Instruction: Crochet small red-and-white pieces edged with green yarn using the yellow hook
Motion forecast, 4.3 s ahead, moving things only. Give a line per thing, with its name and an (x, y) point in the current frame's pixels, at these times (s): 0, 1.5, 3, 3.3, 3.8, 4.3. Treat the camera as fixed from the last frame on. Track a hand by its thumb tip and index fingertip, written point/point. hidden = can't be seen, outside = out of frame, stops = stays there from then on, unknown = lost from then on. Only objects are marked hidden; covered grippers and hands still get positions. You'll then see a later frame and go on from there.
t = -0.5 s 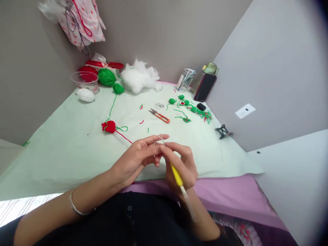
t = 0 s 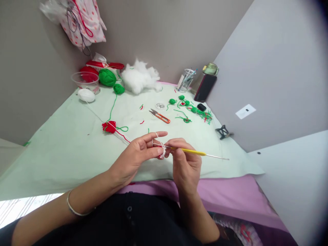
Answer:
yellow crochet hook: (194, 152) (193, 131) (169, 162) (166, 165) (149, 140) (140, 131)
small red-and-white crochet piece: (161, 152) (173, 136) (158, 137) (157, 136) (145, 124) (138, 120)
orange thread snips: (161, 117) (161, 117) (161, 117) (161, 117) (157, 113) (154, 114)
left hand: (167, 148)/(169, 133) (154, 127)/(159, 118) (161, 133)/(162, 123) (158, 133)/(161, 126) (146, 117)/(148, 114) (137, 115)/(140, 110)
right hand: (176, 148)/(170, 145) (177, 132)/(177, 130) (161, 146)/(154, 140) (160, 148)/(147, 143) (159, 117)/(160, 113) (156, 113)/(154, 121)

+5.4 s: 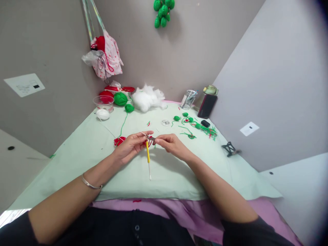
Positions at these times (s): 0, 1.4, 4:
yellow crochet hook: (148, 153) (163, 153) (210, 167)
small red-and-white crochet piece: (150, 141) (152, 148) (190, 165)
orange thread snips: (155, 141) (183, 134) (183, 134)
left hand: (149, 138)/(153, 133) (155, 137)/(158, 135) (156, 145)/(158, 158)
right hand: (154, 140)/(152, 146) (155, 147)/(147, 143) (192, 158)/(193, 158)

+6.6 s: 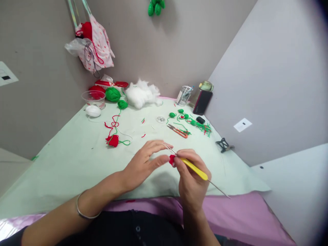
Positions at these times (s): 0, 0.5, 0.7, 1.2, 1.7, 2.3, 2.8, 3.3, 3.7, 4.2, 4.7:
yellow crochet hook: (195, 169) (184, 164) (189, 158) (197, 160) (195, 157) (186, 185) (176, 185) (196, 157) (195, 184) (196, 169) (195, 166)
small red-and-white crochet piece: (172, 161) (165, 158) (165, 159) (162, 155) (163, 158) (163, 159) (162, 161) (165, 158) (163, 159) (167, 159) (166, 158)
left hand: (171, 155)/(176, 152) (168, 154)/(171, 148) (168, 156)/(170, 147) (166, 154)/(168, 144) (166, 154)/(169, 145) (165, 154)/(167, 143) (168, 154)/(171, 146) (167, 155)/(169, 145) (167, 158)/(167, 142) (170, 157)/(169, 144) (168, 155)/(170, 145)
right hand: (175, 158)/(177, 157) (168, 158)/(171, 154) (173, 155)/(171, 153) (181, 155)/(173, 154) (183, 156)/(175, 157) (171, 165)/(165, 157) (168, 163)/(164, 157) (183, 154)/(175, 155) (173, 168)/(165, 161) (174, 159)/(167, 156) (177, 158)/(172, 155)

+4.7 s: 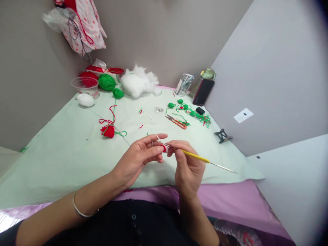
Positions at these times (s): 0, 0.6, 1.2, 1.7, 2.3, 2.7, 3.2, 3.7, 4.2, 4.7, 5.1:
yellow crochet hook: (196, 156) (177, 178) (204, 157) (184, 172) (202, 150) (199, 169) (189, 168) (199, 147) (206, 165) (198, 164) (198, 147)
right hand: (177, 148)/(171, 145) (168, 156)/(163, 149) (187, 151)/(178, 151) (171, 153)/(166, 148) (186, 148)/(176, 148) (176, 154)/(170, 149) (174, 153)/(169, 147) (188, 145)/(180, 147) (181, 153)/(172, 149) (177, 153)/(171, 147) (186, 146)/(176, 146)

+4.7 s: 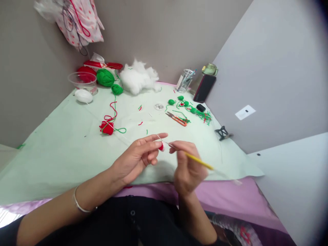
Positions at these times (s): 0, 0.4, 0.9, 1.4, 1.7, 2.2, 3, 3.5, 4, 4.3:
yellow crochet hook: (198, 161) (198, 144) (173, 177) (197, 158) (207, 154) (206, 153) (206, 162) (205, 154) (205, 149) (199, 144)
right hand: (177, 149)/(171, 144) (186, 142)/(176, 143) (163, 154)/(158, 147) (173, 148)/(166, 144) (185, 147)/(177, 144) (185, 149)/(176, 146) (184, 153)/(174, 149) (184, 148)/(175, 147) (187, 145)/(179, 144) (186, 144)/(176, 144)

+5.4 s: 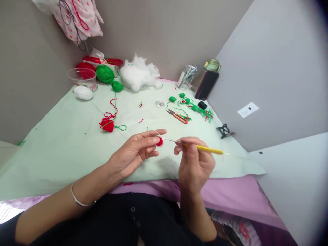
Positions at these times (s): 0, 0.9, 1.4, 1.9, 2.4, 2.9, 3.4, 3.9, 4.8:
yellow crochet hook: (208, 149) (209, 160) (200, 155) (202, 150) (196, 170) (198, 156) (196, 154) (197, 169) (202, 156)
small red-and-white crochet piece: (160, 142) (164, 149) (166, 148) (166, 147) (164, 147) (165, 149) (166, 147) (162, 148) (162, 145)
left hand: (164, 141)/(168, 132) (170, 148)/(170, 131) (171, 146)/(173, 133) (169, 143)/(172, 135) (169, 146)/(168, 130) (171, 145)/(172, 134) (168, 143)/(170, 134) (168, 146)/(168, 135) (165, 142)/(168, 134)
right hand: (185, 143)/(177, 140) (184, 153)/(175, 149) (182, 147)/(174, 145) (184, 144)/(177, 144) (173, 156)/(166, 149) (175, 148)/(167, 145) (178, 146)/(171, 143) (175, 156)/(166, 150) (184, 146)/(177, 142)

